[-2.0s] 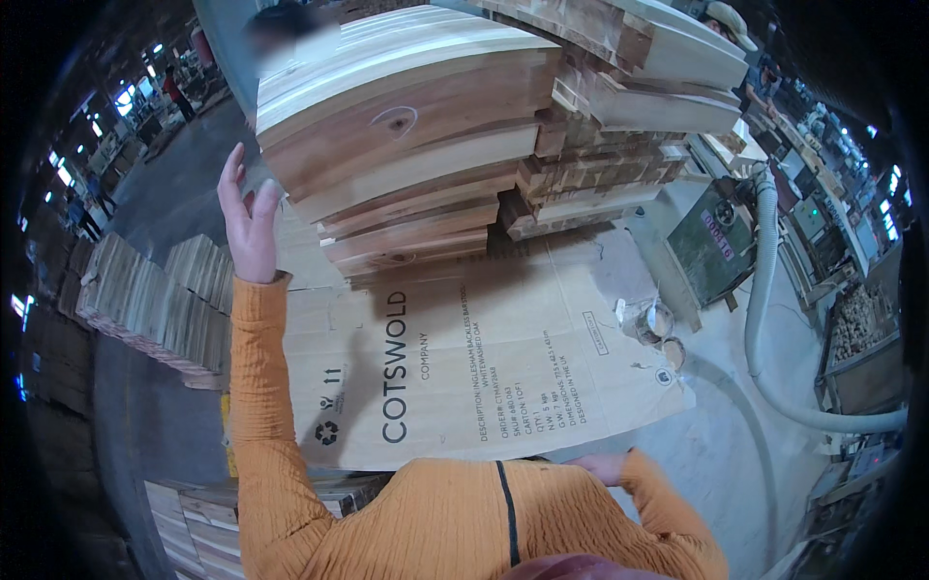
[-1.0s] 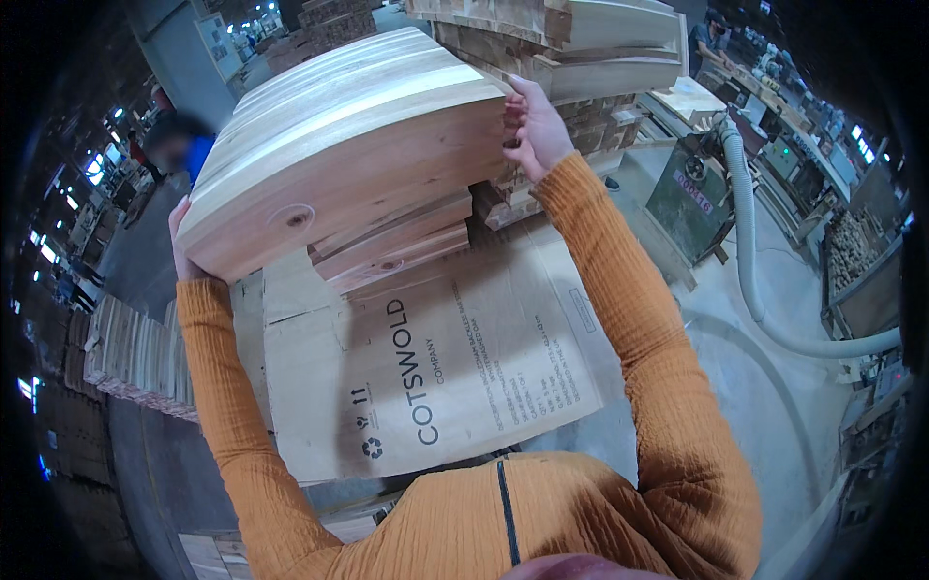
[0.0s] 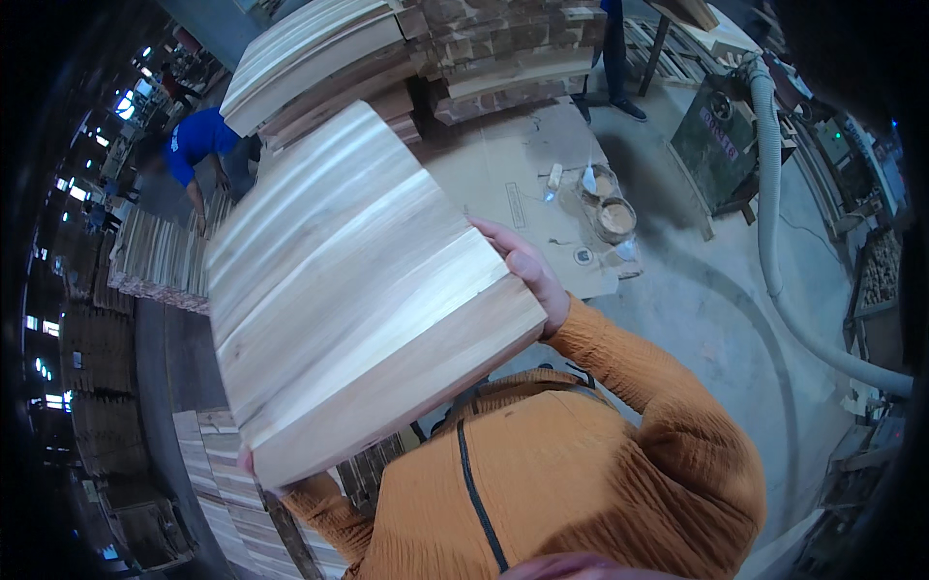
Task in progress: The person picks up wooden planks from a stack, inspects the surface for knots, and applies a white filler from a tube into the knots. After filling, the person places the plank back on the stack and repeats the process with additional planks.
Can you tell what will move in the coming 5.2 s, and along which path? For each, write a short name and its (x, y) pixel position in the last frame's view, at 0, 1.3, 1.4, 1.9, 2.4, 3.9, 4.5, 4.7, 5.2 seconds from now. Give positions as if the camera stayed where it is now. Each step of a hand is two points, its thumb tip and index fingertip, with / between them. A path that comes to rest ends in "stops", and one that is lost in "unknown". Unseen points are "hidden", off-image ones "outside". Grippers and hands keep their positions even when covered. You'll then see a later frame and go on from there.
bundle of wooden planks: (356, 297) (400, 214) (399, 207) (369, 198) (349, 201) (351, 206) (350, 210) (348, 211) (352, 203)
left hand: (265, 446)/(250, 432) (297, 353)/(262, 307) (296, 343)/(259, 305) (288, 290)/(220, 266) (271, 260)/(216, 243) (273, 273)/(218, 252) (285, 274)/(222, 254) (284, 274)/(220, 254) (278, 265)/(218, 248)
right hand: (511, 254)/(461, 223) (615, 231)/(617, 224) (618, 228)/(620, 222) (590, 114)/(590, 111) (314, 152)/(319, 148) (345, 172)/(329, 160) (325, 149)/(319, 148) (330, 152)/(322, 152) (320, 139)/(336, 131)

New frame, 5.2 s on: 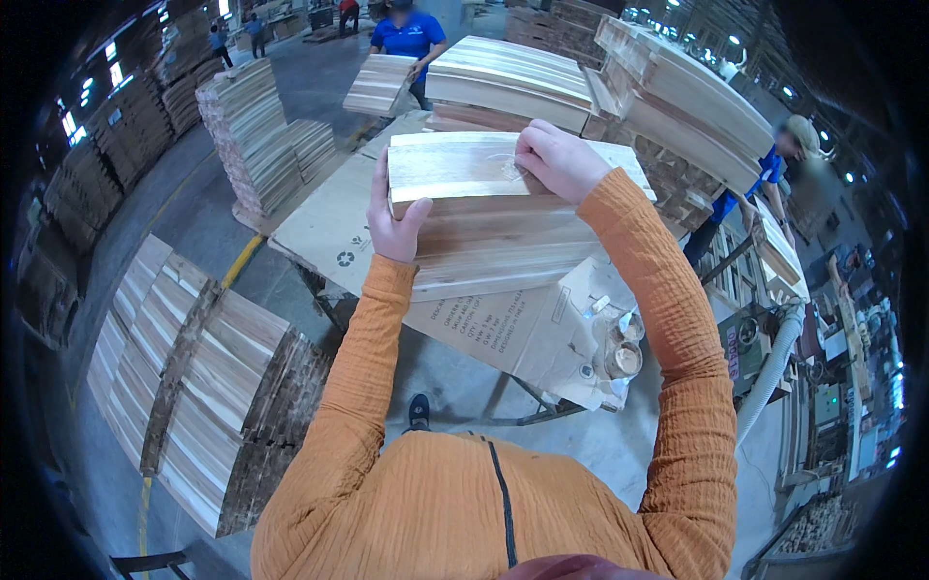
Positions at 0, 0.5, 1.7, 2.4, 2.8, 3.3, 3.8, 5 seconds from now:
left hand: (425, 199)/(388, 147) (419, 196)/(383, 148) (423, 198)/(385, 148) (423, 193)/(386, 146) (425, 192)/(388, 145) (424, 191)/(387, 145) (421, 190)/(385, 145) (382, 161)/(369, 145)
right hand: (521, 154)/(530, 158) (519, 225)/(504, 184) (525, 198)/(517, 156) (522, 197)/(516, 155) (514, 194)/(508, 159) (518, 194)/(512, 155) (518, 198)/(512, 158) (605, 387)/(622, 381)

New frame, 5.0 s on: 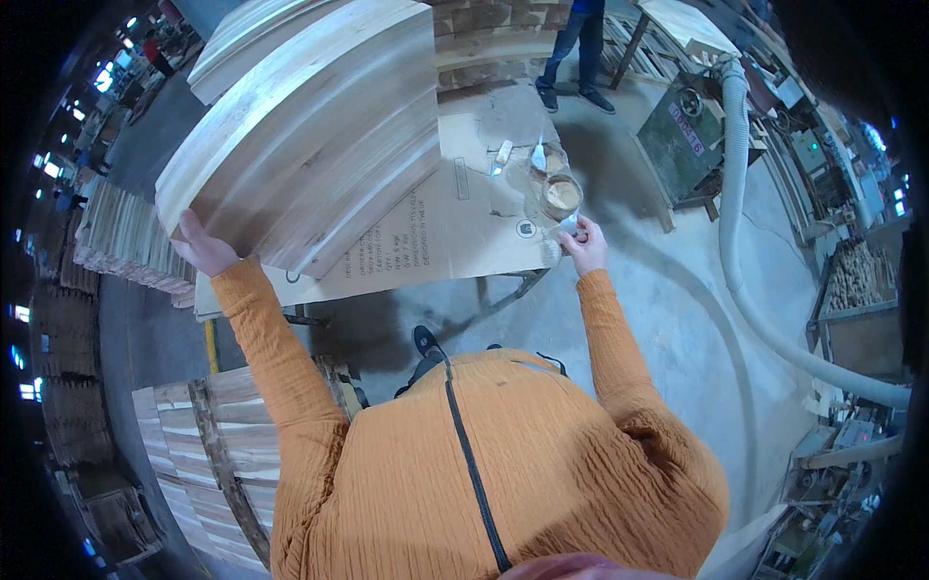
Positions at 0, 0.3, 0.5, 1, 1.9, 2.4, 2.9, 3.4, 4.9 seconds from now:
bundle of wooden planks: (319, 138) (311, 133) (301, 148) (294, 161) (290, 163) stops
small white glue bottle: (570, 223) (591, 203) (526, 60) (242, 67) (243, 87) (242, 85) (242, 84) (244, 84) (224, 57)
left hand: (181, 211)/(171, 203) (199, 207)/(171, 193) (206, 217)/(169, 201) (223, 230)/(172, 211) stops
right hand: (561, 233)/(577, 216) (584, 200)/(586, 197) (533, 71)/(527, 65) (309, 26)/(309, 32) (303, 28)/(313, 41) (300, 30)/(311, 42) (300, 30)/(311, 42) (300, 31)/(312, 43) (292, 41)/(292, 36)

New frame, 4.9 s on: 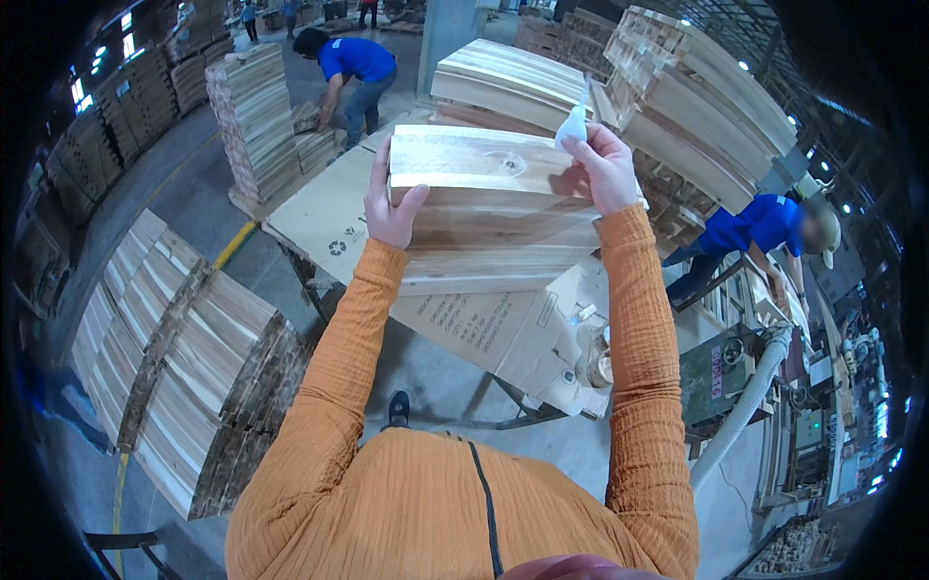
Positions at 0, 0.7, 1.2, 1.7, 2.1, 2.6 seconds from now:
bundle of wooden planks: (501, 203) (502, 204) (517, 218) (506, 244) (524, 235) (514, 245)
small white glue bottle: (573, 128) (582, 142) (665, 259) (625, 405) (601, 394) (598, 390)
left hand: (424, 183)/(392, 136) (425, 189)/(393, 139) (425, 222)/(387, 157) (390, 258)/(359, 196) (421, 255)/(374, 180) (379, 278)/(365, 202)
right hand: (568, 139)/(565, 133) (573, 149)/(570, 144) (656, 264)/(655, 255) (617, 404)/(621, 403) (594, 397)/(602, 396) (607, 385)/(608, 380)

